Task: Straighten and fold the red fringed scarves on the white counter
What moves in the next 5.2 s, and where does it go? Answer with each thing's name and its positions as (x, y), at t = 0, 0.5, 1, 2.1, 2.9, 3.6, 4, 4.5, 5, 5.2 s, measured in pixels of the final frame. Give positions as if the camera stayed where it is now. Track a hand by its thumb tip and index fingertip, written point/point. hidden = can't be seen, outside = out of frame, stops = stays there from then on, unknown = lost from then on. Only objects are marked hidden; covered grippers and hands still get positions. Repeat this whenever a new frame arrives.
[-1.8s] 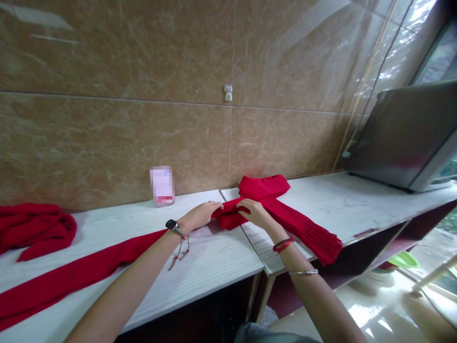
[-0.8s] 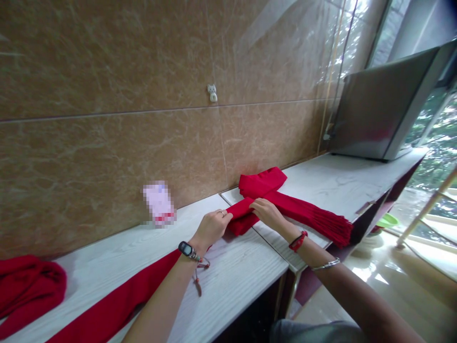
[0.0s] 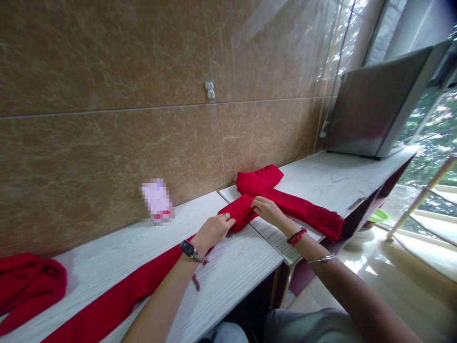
long red fringed scarf: (159, 267) (158, 268) (152, 273) (153, 277) (159, 276) (157, 275) (147, 283) (135, 292) stops
left hand: (226, 226)/(232, 225) (227, 226)/(234, 224) (227, 225)/(230, 221) (221, 227)/(228, 225) (234, 244)/(220, 228) (240, 240)/(237, 223) (223, 246)/(216, 230) (203, 252)/(216, 241) (208, 244)/(212, 244) (208, 244)/(212, 247)
right hand: (254, 207)/(251, 211) (251, 213)/(245, 212) (234, 221)/(234, 223) (237, 216)/(238, 221) (245, 221)/(238, 222) (244, 221)/(240, 224) (246, 224)/(236, 224) (230, 234)/(227, 234) (233, 227)/(227, 228) (232, 229)/(226, 228)

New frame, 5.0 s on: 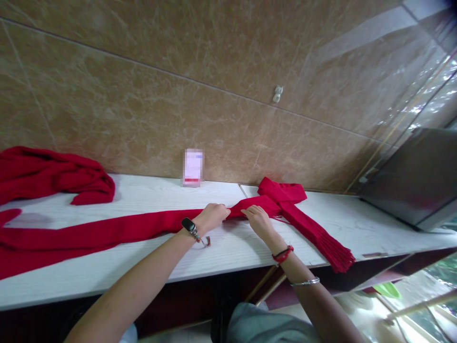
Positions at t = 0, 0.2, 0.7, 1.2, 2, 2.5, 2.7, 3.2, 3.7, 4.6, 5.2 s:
long red fringed scarf: (159, 223) (160, 223) (163, 225) (162, 226) (165, 225) (169, 224) (168, 225) (165, 222) (157, 224) (149, 226) (147, 226)
left hand: (223, 216)/(225, 218) (223, 215)/(225, 220) (222, 222)/(235, 217) (227, 226)/(237, 222) unknown
right hand: (247, 214)/(240, 214) (246, 215)/(240, 213) (244, 215)/(241, 218) (246, 215)/(241, 218) (248, 218)/(240, 217) (248, 218)/(242, 221) (247, 217)/(240, 221) (245, 217)/(240, 221) (245, 218)/(237, 210) (244, 225)/(232, 220) (240, 226)/(233, 227)

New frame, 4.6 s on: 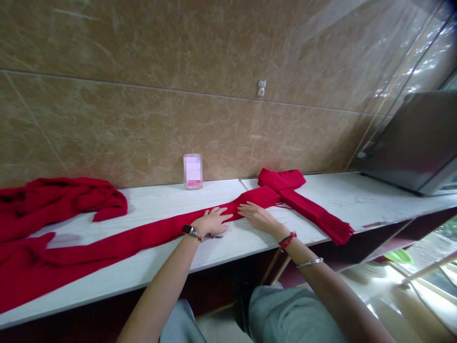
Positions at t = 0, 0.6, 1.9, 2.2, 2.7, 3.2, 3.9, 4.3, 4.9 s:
long red fringed scarf: (164, 230) (162, 230) (161, 229) (156, 230) (157, 230) (158, 232) (153, 233) stops
left hand: (228, 227)/(233, 217) (228, 223)/(229, 214) (188, 232)/(205, 223) (189, 231)/(203, 222) (187, 226)/(201, 220) (193, 224)/(196, 221) (187, 226)/(192, 223) (171, 238)/(186, 227) (184, 237)/(191, 223)
right hand: (248, 216)/(237, 213) (245, 217)/(239, 219) (229, 225)/(219, 220) (227, 220)/(214, 219) (217, 224)/(208, 217) (217, 217)/(215, 218) (214, 217)/(213, 220) (217, 222)/(205, 222) (215, 222)/(205, 220)

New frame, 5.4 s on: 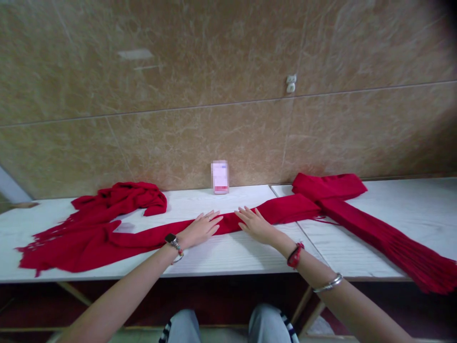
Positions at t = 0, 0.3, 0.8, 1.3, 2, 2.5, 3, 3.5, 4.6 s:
long red fringed scarf: (186, 227) (188, 226) (190, 224) (197, 230) (193, 226) (192, 228) (190, 226) (199, 230) (220, 206)
left hand: (218, 228)/(223, 220) (225, 228)/(228, 217) (228, 221)/(230, 214) (232, 215)/(231, 216) (241, 229)/(246, 226) (240, 224)/(244, 225) (240, 225)/(241, 224) (234, 215)/(233, 214) (261, 172)/(260, 174)
right hand: (240, 225)/(233, 214) (256, 220)/(249, 212) (274, 213)/(269, 204) (246, 227)/(241, 227) (271, 220)/(262, 220) (265, 215)/(262, 215) (252, 223)/(252, 224) (245, 226)/(241, 226) (274, 186)/(260, 178)

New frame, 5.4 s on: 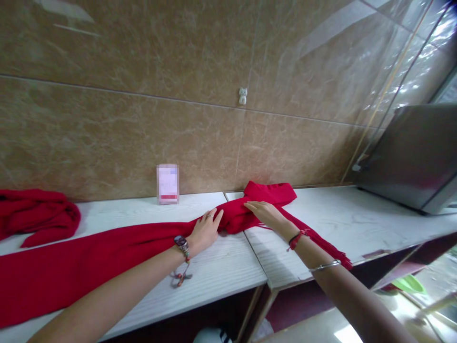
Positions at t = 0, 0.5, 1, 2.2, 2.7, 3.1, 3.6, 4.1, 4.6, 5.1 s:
long red fringed scarf: (168, 236) (167, 239) (166, 241) (169, 245) (155, 244) (158, 253) (149, 248) (156, 245) (161, 243) (172, 242)
left hand: (216, 231)/(223, 212) (216, 220)/(226, 208) (223, 227)/(239, 221) (238, 220)/(238, 210) (223, 221)/(222, 208) (172, 251)/(177, 226) (141, 249)/(140, 226) (155, 234)/(163, 224) (143, 247)/(153, 246) (159, 258)/(165, 252)
right hand: (254, 211)/(243, 205) (251, 210)/(242, 206) (261, 214)/(249, 206) (247, 214)/(240, 210) (242, 204)/(238, 196) (187, 229)/(183, 220) (178, 240)/(171, 226) (189, 231)/(179, 221) (200, 233)/(200, 236) (203, 232)/(199, 235)

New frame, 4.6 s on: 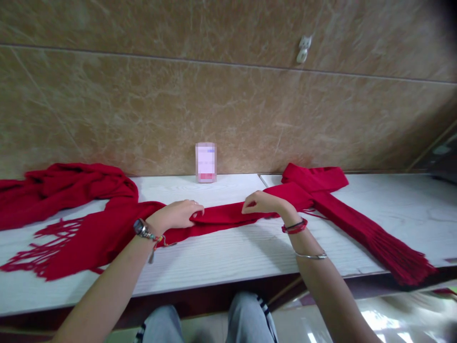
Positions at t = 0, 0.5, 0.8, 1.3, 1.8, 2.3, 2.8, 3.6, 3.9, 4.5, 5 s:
long red fringed scarf: (208, 217) (217, 216) (219, 214) (219, 212) (221, 212) (218, 209) (220, 212) (211, 214) stops
left hand: (193, 219)/(201, 218) (209, 230)/(213, 225) (203, 223)/(223, 217) (198, 215)/(219, 211) (211, 217)/(223, 215) (200, 218)/(220, 215) (208, 218)/(223, 218) (198, 231)/(223, 219) (224, 236)/(234, 224) (226, 233)/(233, 220) (227, 236)/(235, 221)
right hand: (244, 211)/(243, 214) (246, 211)/(241, 213) (247, 203)/(242, 203) (270, 214)/(257, 204) (272, 206)/(258, 199) (272, 205)/(262, 198) (265, 211)/(255, 206) (252, 219)/(239, 215) (254, 219)/(239, 214) (253, 214)/(252, 217) (255, 217)/(251, 217)

